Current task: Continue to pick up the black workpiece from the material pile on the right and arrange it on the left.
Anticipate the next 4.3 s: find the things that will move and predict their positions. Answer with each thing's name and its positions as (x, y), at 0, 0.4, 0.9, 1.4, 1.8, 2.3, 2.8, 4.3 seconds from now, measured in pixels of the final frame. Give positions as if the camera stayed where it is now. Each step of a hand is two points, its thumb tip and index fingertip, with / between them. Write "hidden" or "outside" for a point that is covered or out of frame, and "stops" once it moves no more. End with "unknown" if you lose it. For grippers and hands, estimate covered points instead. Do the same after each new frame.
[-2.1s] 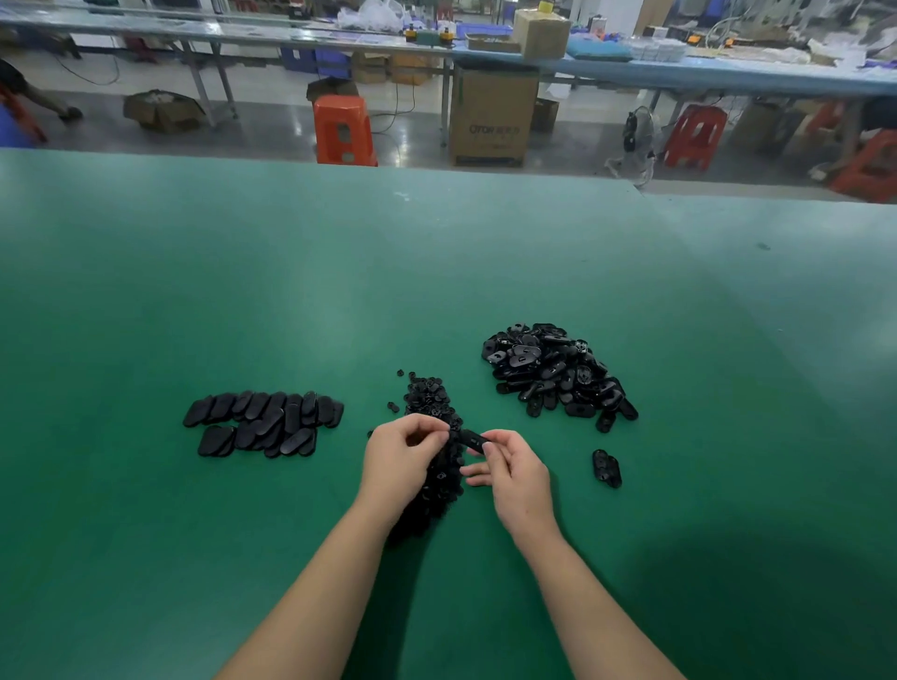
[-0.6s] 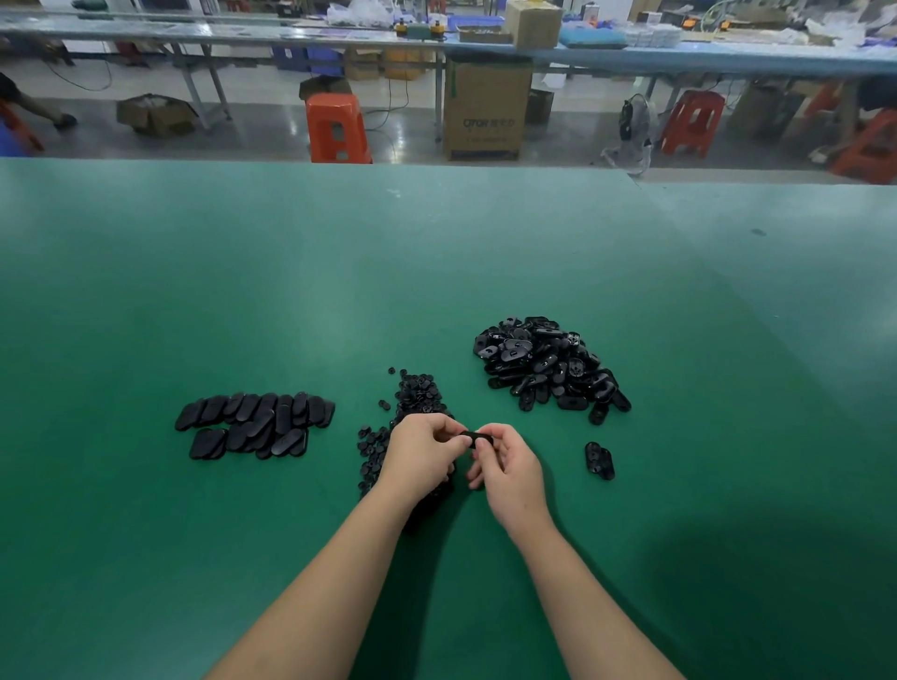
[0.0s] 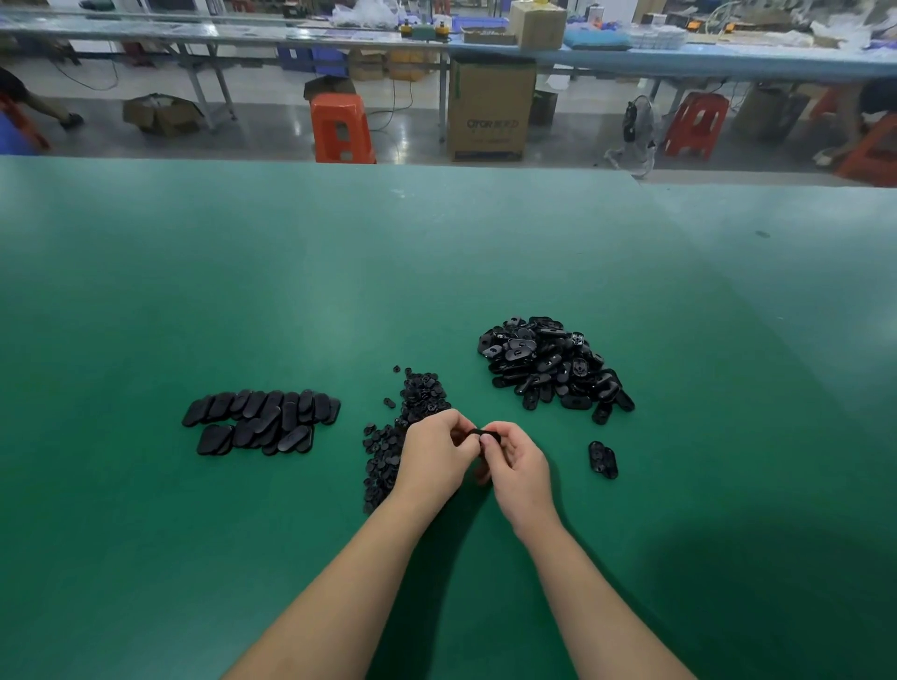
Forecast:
black oval plastic shell: (482, 433) (474, 438) (284, 400) hidden hidden hidden hidden hidden
black oval plastic shell: (596, 456) (596, 456) (596, 456) (596, 456) (596, 456) (596, 456) (596, 456) (542, 446)
left hand: (475, 437)/(473, 440) (465, 439)/(478, 421) (283, 406)/(274, 400) (339, 411)/(344, 399) (359, 414)/(370, 414) (384, 421)/(386, 424) (380, 429)/(384, 423) (381, 432)/(384, 428)
right hand: (485, 441)/(478, 438) (484, 439)/(478, 440) (484, 439)/(474, 438) (482, 440)/(472, 442) (482, 441)/(470, 443) (482, 441)/(470, 444) (482, 443)/(470, 445) (542, 453)/(544, 428)

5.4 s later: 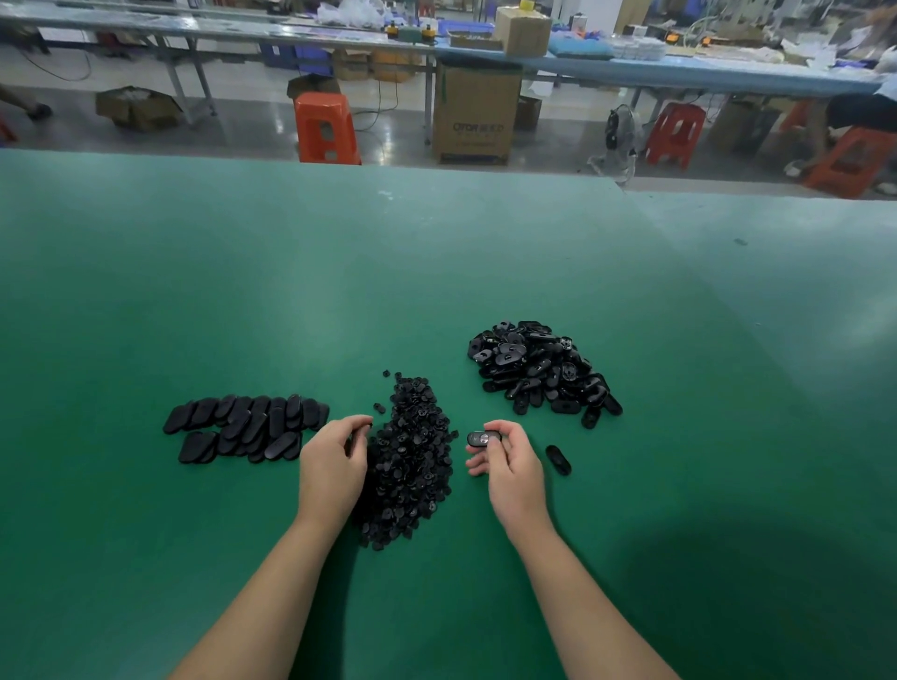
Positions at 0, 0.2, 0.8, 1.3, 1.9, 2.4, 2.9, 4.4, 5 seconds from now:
black oval plastic shell: (484, 439) (486, 437) (485, 436) (488, 434) (486, 434) (484, 434) (485, 432) (430, 415) (216, 427)
left hand: (361, 431)/(368, 419) (415, 421)/(425, 418) (458, 430)/(474, 426) (468, 433)/(472, 435) (470, 434)/(472, 436) (466, 430)/(473, 434) (474, 429)/(471, 431) (425, 422)/(420, 406) (228, 425)/(221, 411)

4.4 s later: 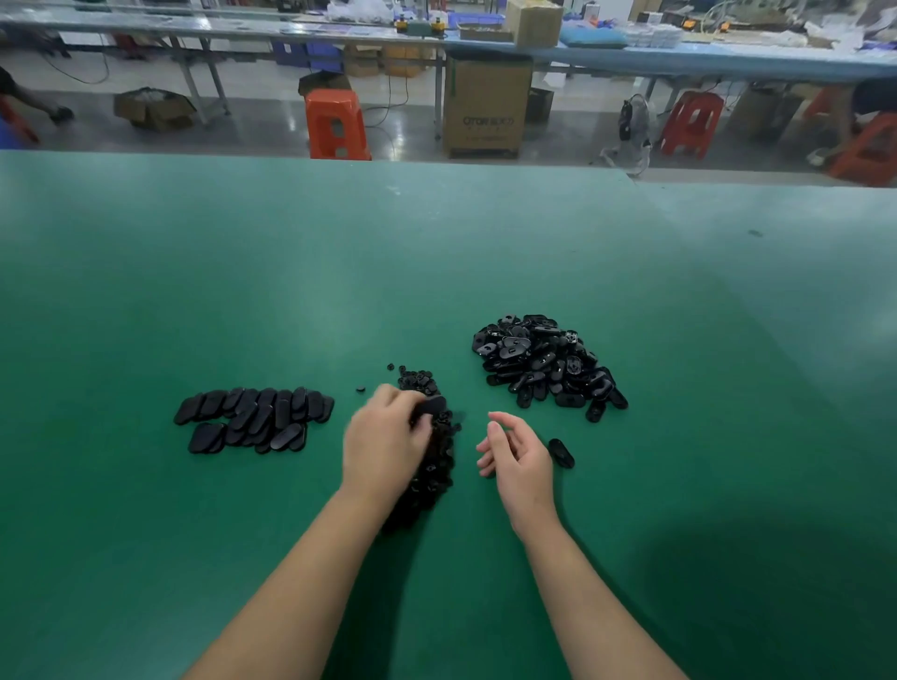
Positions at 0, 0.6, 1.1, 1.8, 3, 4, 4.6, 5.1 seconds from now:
black oval plastic shell: (429, 407) (224, 418) hidden hidden hidden hidden hidden hidden
black oval plastic shell: (561, 453) (561, 453) (561, 453) (561, 453) (509, 431) (487, 432) stops
left hand: (425, 414)/(421, 398) (234, 417)/(228, 403) (343, 399)/(354, 401) (355, 427)/(357, 435) (362, 431)/(366, 420) (442, 419)/(451, 417) (473, 430)/(480, 432) (487, 429)/(482, 424)
right hand: (494, 426)/(487, 417) (490, 429)/(479, 429) (482, 432)/(470, 435) (480, 435)/(468, 437) (512, 433)/(507, 415) (497, 439)/(490, 430) (491, 440)/(486, 430) (502, 440)/(492, 430)

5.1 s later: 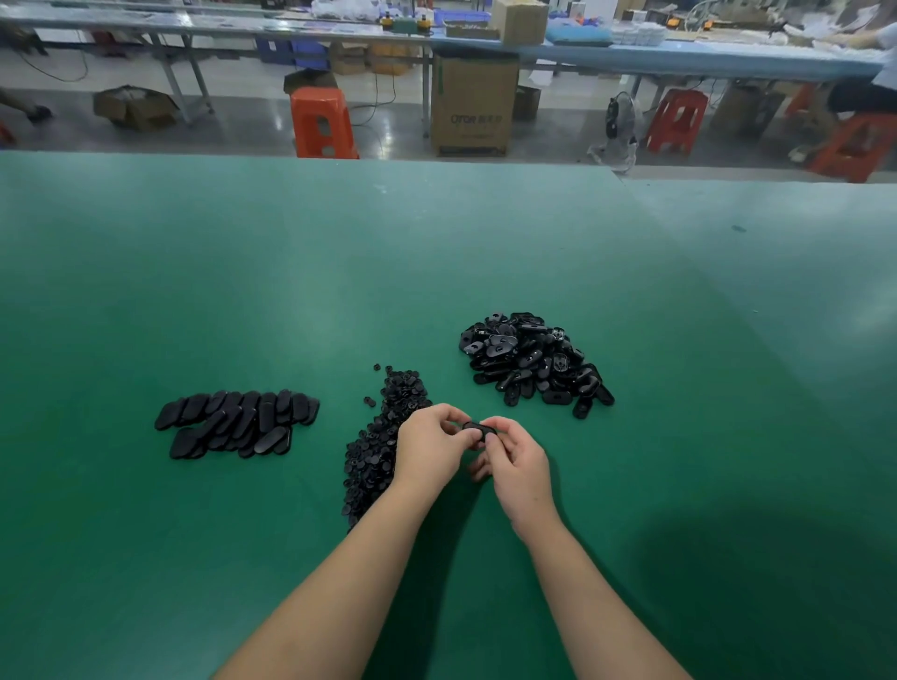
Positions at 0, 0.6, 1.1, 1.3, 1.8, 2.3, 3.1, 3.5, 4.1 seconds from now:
black oval plastic shell: (478, 429) (479, 431) (479, 435) (480, 434) (488, 430) (478, 434) (199, 421) hidden hidden
left hand: (474, 429)/(469, 424) (479, 434)/(475, 434) (476, 436)/(476, 443) (479, 434)/(476, 442) (482, 431)/(480, 438) (478, 433)/(480, 419) (205, 413)/(196, 408) (329, 417)/(339, 408) (346, 415)/(355, 408)

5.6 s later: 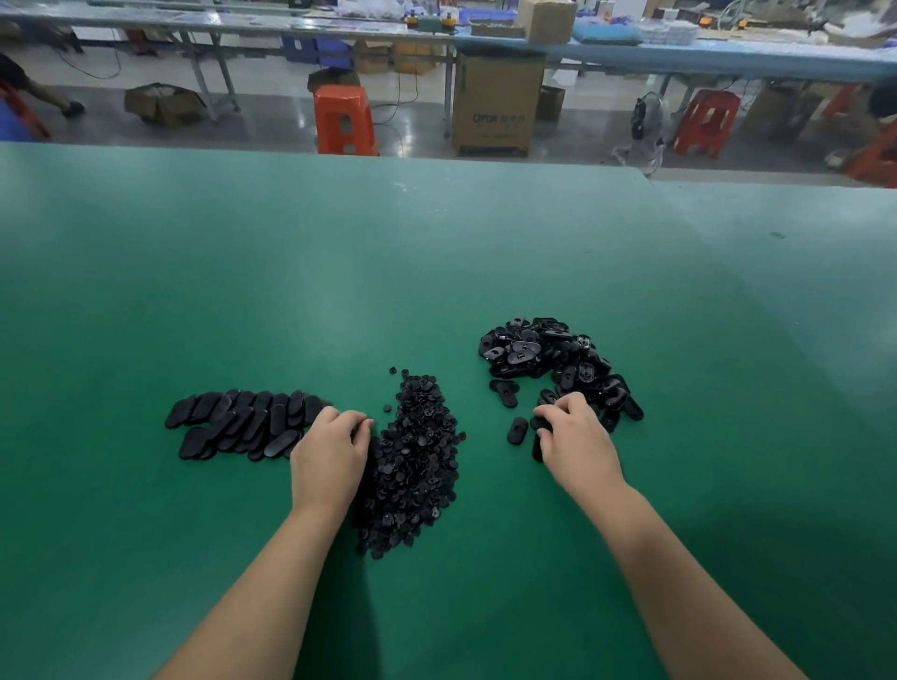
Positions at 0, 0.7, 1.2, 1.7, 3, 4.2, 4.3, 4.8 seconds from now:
black oval plastic shell: (541, 423) (500, 422) (489, 428) (482, 430) (482, 426) (486, 430) (481, 427) (489, 430)
left hand: (364, 422)/(362, 428) (355, 419)/(353, 428) (355, 418)/(355, 404) (431, 409)/(432, 399) (474, 427)/(478, 420) (471, 431)/(478, 429) (475, 428)/(471, 418) (477, 429)/(476, 431)
right hand: (543, 426)/(539, 408) (505, 420)/(503, 415) (484, 436)/(486, 404) (488, 438)/(481, 418) (490, 438)/(486, 423) (489, 441)/(483, 427) (490, 439)/(484, 426) (493, 434)/(488, 430)

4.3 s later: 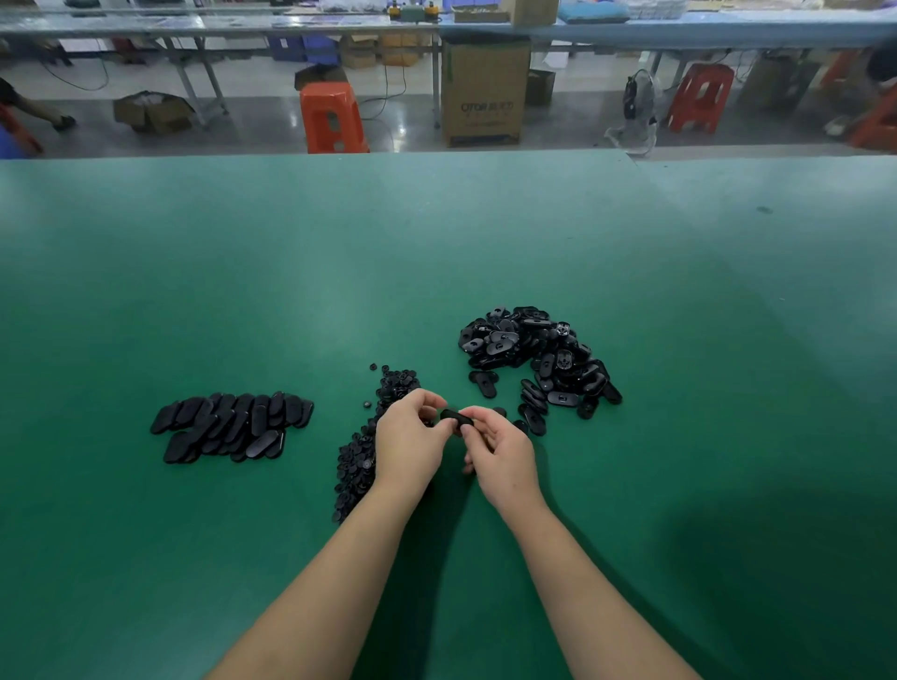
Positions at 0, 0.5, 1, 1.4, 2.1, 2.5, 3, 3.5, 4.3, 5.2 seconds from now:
black oval plastic shell: (457, 418) (466, 421) (467, 423) (469, 422) (460, 418) (213, 420) (169, 430) hidden hidden hidden
left hand: (452, 419)/(447, 410) (453, 421)/(452, 422) (454, 422)/(451, 426) (456, 422)/(453, 425) (454, 421)/(458, 404) (228, 416)/(218, 413) (177, 424)/(170, 419) (346, 405)/(354, 391) (347, 419)/(348, 421) (339, 418)/(341, 419)
right hand: (467, 429)/(460, 416) (470, 424)/(464, 421) (467, 427)/(460, 421) (469, 428)/(461, 422) (473, 419)/(465, 414) (472, 419)/(461, 420) (471, 420)/(458, 427) (468, 422)/(457, 431) (488, 430)/(480, 417) (488, 418)/(491, 421)

